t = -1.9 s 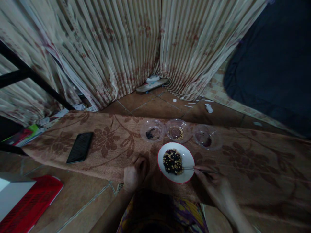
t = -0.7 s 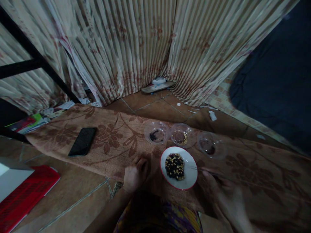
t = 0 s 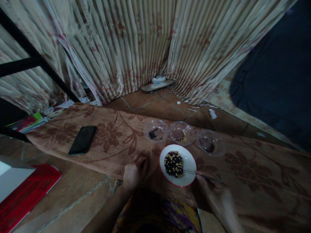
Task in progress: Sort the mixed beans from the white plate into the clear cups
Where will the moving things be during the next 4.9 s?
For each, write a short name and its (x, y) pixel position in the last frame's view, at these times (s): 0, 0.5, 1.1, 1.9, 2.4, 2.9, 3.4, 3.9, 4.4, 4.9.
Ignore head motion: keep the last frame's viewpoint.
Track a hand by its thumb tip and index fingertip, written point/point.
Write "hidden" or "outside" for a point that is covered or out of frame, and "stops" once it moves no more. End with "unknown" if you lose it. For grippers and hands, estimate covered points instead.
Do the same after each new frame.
metal tweezers: (199, 175) (200, 174) (236, 158) (200, 174) (199, 173) (199, 173) (198, 173) (236, 168) (219, 169) (199, 172)
right hand: (198, 176)/(195, 175) (200, 176)/(197, 175) (232, 154)/(230, 155) (199, 175)/(196, 175) (197, 175)/(195, 174) (198, 175)/(196, 175) (197, 175)/(195, 174) (226, 165)/(223, 163) (213, 167)/(211, 165) (198, 174)/(195, 173)

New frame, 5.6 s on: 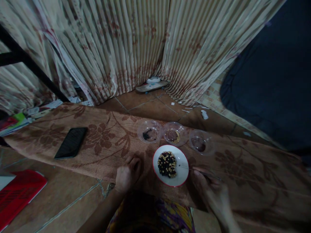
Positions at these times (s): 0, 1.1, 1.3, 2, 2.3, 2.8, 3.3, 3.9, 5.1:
metal tweezers: (199, 171) (192, 172) (192, 172) (192, 171) (192, 171) (217, 167) (227, 160) (192, 173) (193, 170)
right hand: (197, 171)/(194, 170) (191, 173)/(188, 172) (190, 173)/(188, 172) (191, 173)/(188, 171) (191, 172)/(189, 171) (210, 165)/(208, 164) (219, 157)/(218, 157) (192, 174)/(189, 172) (192, 171)/(190, 170)

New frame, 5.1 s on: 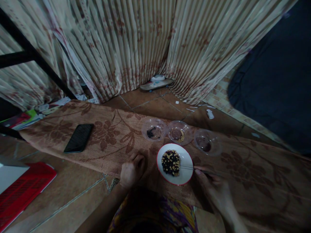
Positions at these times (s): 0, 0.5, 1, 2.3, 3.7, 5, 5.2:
metal tweezers: (197, 169) (197, 169) (195, 170) (195, 170) (204, 164) (192, 171) (192, 172)
right hand: (197, 171)/(194, 169) (198, 171)/(195, 170) (195, 171)/(192, 170) (193, 171)/(191, 170) (201, 161)/(200, 160) (187, 171)/(185, 167) (188, 172)/(185, 169)

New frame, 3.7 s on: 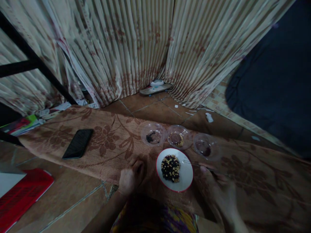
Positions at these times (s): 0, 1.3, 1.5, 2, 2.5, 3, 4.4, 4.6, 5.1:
metal tweezers: (204, 169) (192, 176) (192, 178) (196, 182) (186, 171) (199, 180) (203, 181) (212, 171) (212, 164)
right hand: (201, 167)/(200, 165) (187, 176)/(185, 173) (188, 178)/(185, 175) (193, 181)/(189, 178) (183, 171)/(177, 167) (194, 180)/(189, 175) (199, 179)/(197, 177) (202, 166)/(200, 165) (203, 160)/(202, 159)

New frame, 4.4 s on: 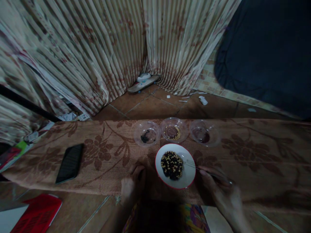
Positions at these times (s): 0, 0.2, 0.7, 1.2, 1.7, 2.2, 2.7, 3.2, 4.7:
metal tweezers: (207, 172) (213, 161) (212, 152) (203, 176) (202, 176) (206, 149) (213, 159) (201, 176) (201, 175)
right hand: (202, 171)/(199, 169) (202, 158)/(200, 156) (202, 151)/(201, 149) (199, 177)/(198, 175) (197, 177)/(196, 174) (200, 149)/(198, 149) (204, 157)/(204, 156) (198, 178)/(196, 174) (197, 176)/(196, 173)

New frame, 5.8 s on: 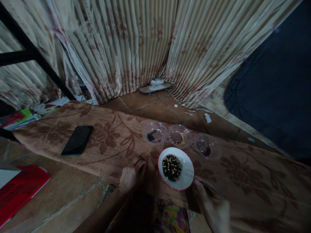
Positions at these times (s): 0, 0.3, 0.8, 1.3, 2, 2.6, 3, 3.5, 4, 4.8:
metal tweezers: (200, 183) (198, 182) (197, 182) (199, 182) (173, 140) (196, 178) (183, 182) (185, 179) (201, 179) (167, 168)
right hand: (196, 182)/(194, 179) (195, 181)/(192, 179) (194, 181)/(191, 179) (195, 181)/(193, 179) (171, 141)/(169, 139) (192, 180)/(191, 177) (181, 182)/(179, 180) (182, 179)/(180, 175) (200, 181)/(197, 178) (198, 191)/(194, 183)

